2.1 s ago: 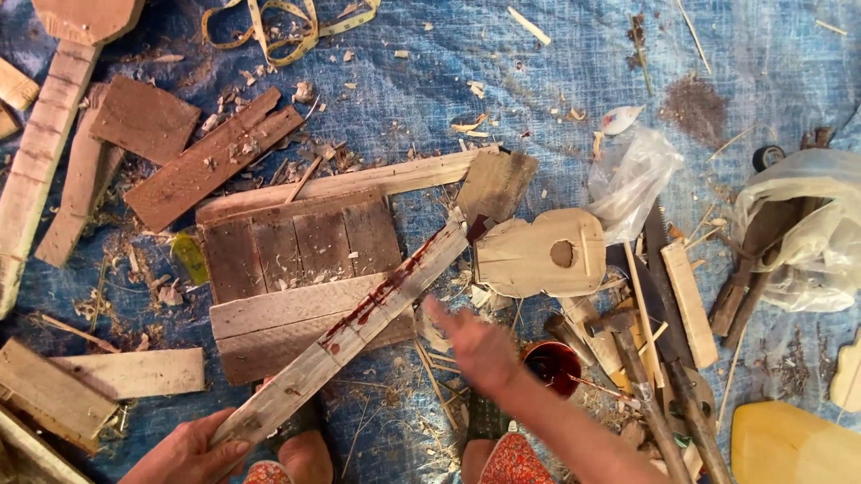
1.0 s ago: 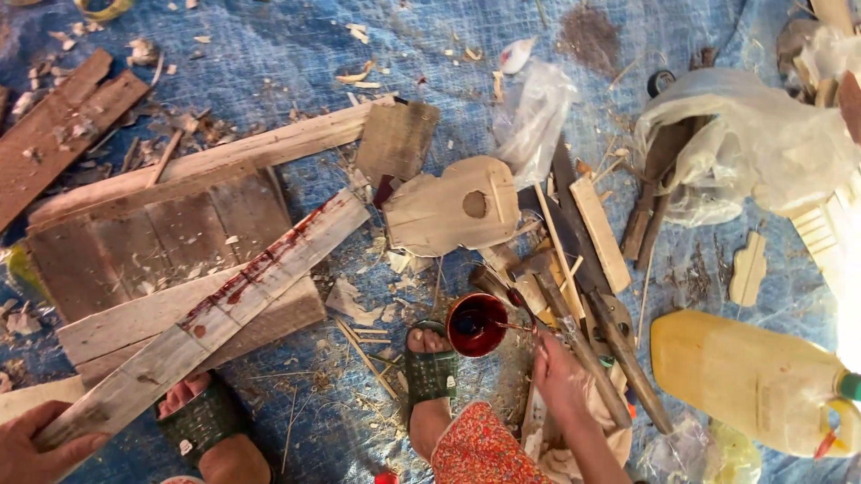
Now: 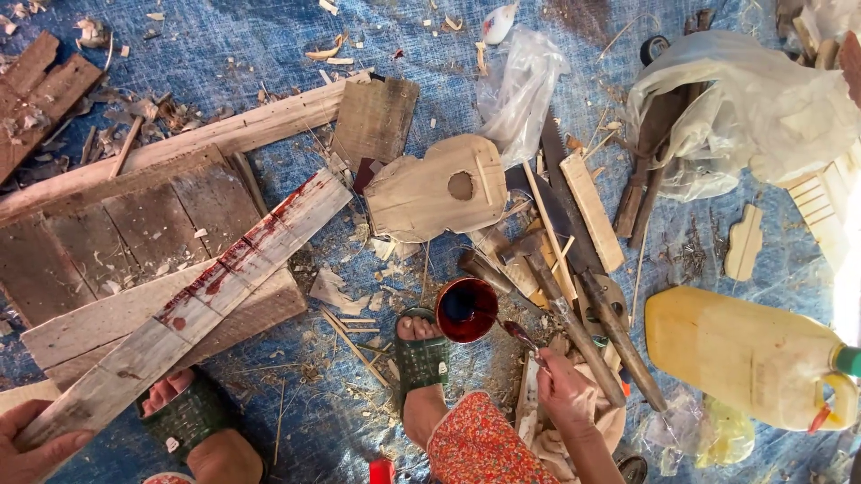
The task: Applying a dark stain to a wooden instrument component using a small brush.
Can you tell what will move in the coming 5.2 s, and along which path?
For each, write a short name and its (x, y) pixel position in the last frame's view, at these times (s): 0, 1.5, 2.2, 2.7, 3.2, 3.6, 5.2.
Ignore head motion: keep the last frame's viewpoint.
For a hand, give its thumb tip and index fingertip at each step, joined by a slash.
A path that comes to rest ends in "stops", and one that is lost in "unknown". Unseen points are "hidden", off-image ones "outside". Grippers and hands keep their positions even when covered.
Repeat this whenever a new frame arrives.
long wooden instrument neck with stain: (192, 312) (210, 305) (284, 333) (284, 327) (282, 327) (286, 332) hidden
small stain brush: (529, 344) (540, 334) (468, 322) (519, 315) (522, 291) (524, 294) (689, 326)
metal spoon: (506, 327) (511, 326) (416, 294) (450, 266) (467, 257) (471, 260) (646, 296)
left hand: (92, 440)/(65, 409) (106, 440)/(67, 410) (141, 461)/(118, 442) (145, 458)/(124, 440) (149, 456)/(126, 423) (153, 456)/(127, 419) unknown
right hand: (556, 363)/(541, 350) (549, 365)/(546, 351) (489, 320)/(472, 313) (515, 308)/(510, 295) (522, 299)/(520, 295) (520, 300)/(520, 285) (654, 331)/(656, 340)

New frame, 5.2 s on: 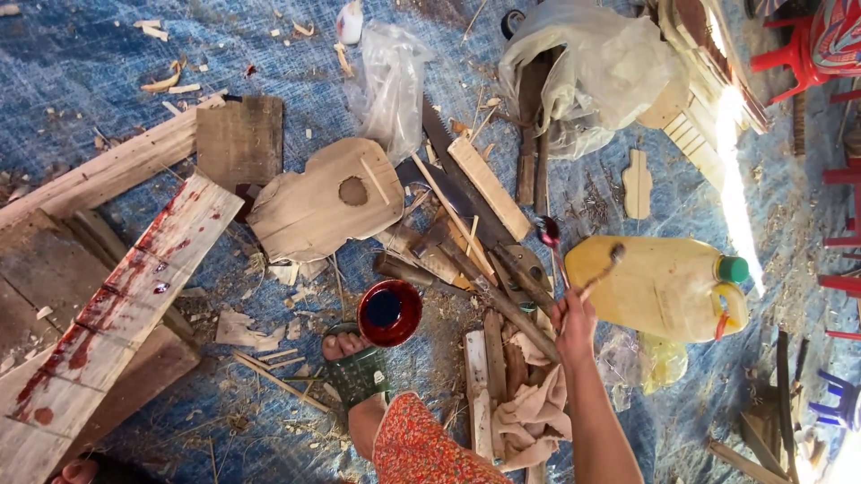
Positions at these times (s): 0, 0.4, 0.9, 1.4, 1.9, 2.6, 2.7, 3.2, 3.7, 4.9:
long wooden instrument neck with stain: hidden hidden hidden (160, 341) (118, 405) (105, 414) (109, 415) (110, 421) (111, 422) (117, 398)
small stain brush: (599, 276) (554, 230) (563, 240) (285, 286) (158, 399) (130, 343) (71, 449) (155, 363) (166, 333) (432, 234)
metal spoon: (557, 258) (512, 223) (477, 245) stops
right hand: (572, 289)/(575, 297) (539, 251)/(539, 253) (554, 253)/(560, 246) (328, 328)/(304, 286) (219, 405)/(155, 403) (137, 363)/(149, 347) (143, 443)/(55, 456) (184, 377)/(135, 351) (187, 358)/(166, 326) (413, 258)/(429, 254)

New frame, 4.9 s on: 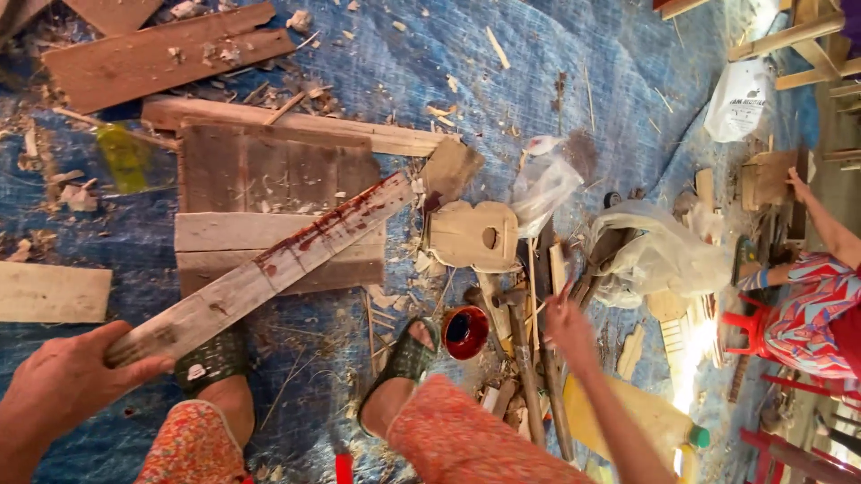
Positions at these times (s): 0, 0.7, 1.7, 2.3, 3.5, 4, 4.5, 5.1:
long wooden instrument neck with stain: (266, 274) (245, 271) (264, 298) (250, 308) (252, 285) (262, 292) (259, 293) (255, 293)
small stain brush: (564, 293) (504, 340) (519, 231) (475, 251) (386, 233) (388, 235) (416, 219) (350, 251)
red cup of dark stain: (465, 332) (470, 330) (471, 228) stops
left hand: (165, 370)/(123, 353) (135, 375)/(98, 346) (147, 383)/(109, 347) (122, 419)/(112, 380) (144, 395)/(103, 387) (151, 405)/(118, 391) (146, 403)/(110, 395) (143, 400)/(108, 394)
right hand: (550, 300)/(544, 305) (485, 347)/(487, 333) (526, 258)/(520, 253) (508, 289)/(494, 254) (417, 267)/(406, 237) (413, 260)/(389, 227) (435, 260)/(432, 224) (387, 275)/(365, 248)

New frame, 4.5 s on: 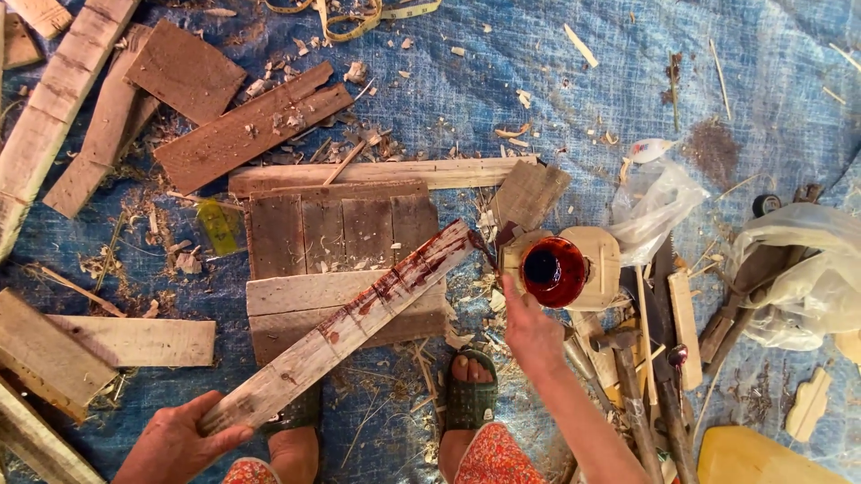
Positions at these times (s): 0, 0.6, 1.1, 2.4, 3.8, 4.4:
small stain brush: (491, 261) (419, 301) (479, 237) (452, 315) (438, 283) (477, 243)
left hand: (250, 433)/(227, 421) (249, 428)/(226, 418) (238, 428)/(213, 413) (226, 422)/(186, 437) (248, 430)/(225, 408) (244, 445)/(221, 410)
right hand: (512, 304)/(507, 266) (457, 325)/(433, 298) (502, 285)/(500, 250) (466, 346)/(451, 310) (467, 323)/(452, 284) (495, 291)/(490, 245)

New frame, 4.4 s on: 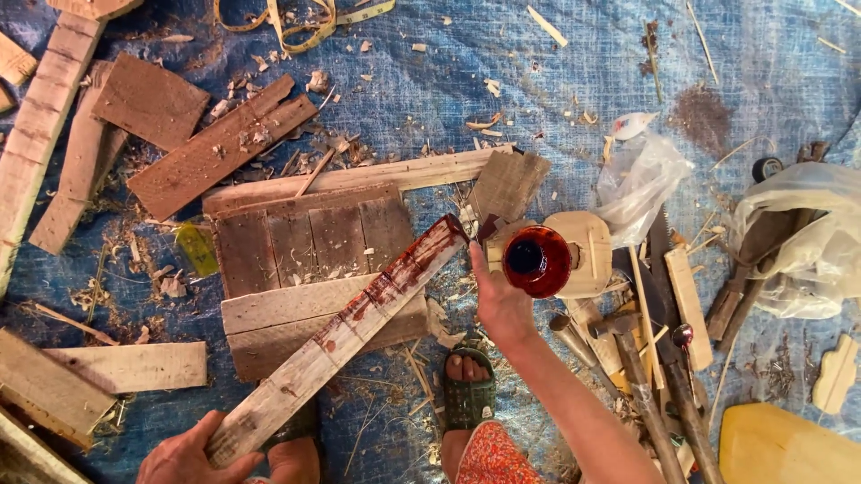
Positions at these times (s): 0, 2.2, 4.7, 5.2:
small stain brush: (465, 238) (590, 437) hidden hidden
left hand: (255, 459)/(231, 427) (344, 377)/(361, 362) unknown
right hand: (490, 284)/(477, 239) outside/(595, 461) unknown

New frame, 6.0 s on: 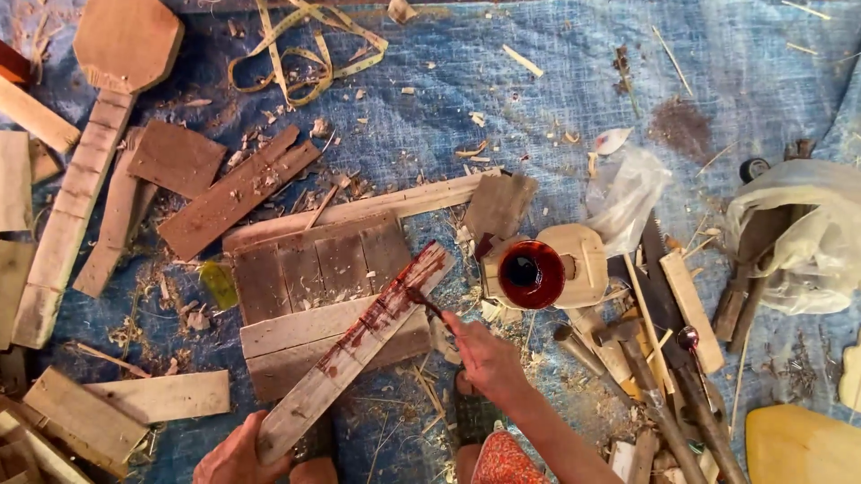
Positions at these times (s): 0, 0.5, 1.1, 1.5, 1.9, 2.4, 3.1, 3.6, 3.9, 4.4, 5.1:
long wooden instrument neck with stain: (352, 352) (350, 351) (347, 354) (342, 356) (340, 352) (343, 351) (333, 353) (335, 354) (339, 355) (340, 358) (330, 350)
small stain brush: (433, 309) (430, 307) (446, 281) (427, 294) (461, 269) (400, 327) (446, 260) (449, 302) (452, 312) (426, 338) (540, 287)
left hand: (286, 459)/(269, 418) (281, 467)/(267, 422) (273, 468)/(259, 423) (267, 468)/(255, 423) (249, 467)/(244, 416) (248, 462)/(241, 411) (254, 466)/(242, 417) (255, 468)/(245, 405) (259, 470)/(250, 407) (264, 474)/(250, 410) (264, 459)/(247, 414)
right hand: (461, 343)/(448, 312) (459, 325)/(433, 300) (464, 313)/(444, 284) (456, 322)/(428, 294) (476, 310)/(466, 276) (436, 340)/(408, 319) (476, 303)/(452, 265) (468, 325)/(452, 296) (473, 340)/(449, 310) (466, 368)/(446, 335) (556, 314)/(553, 296)

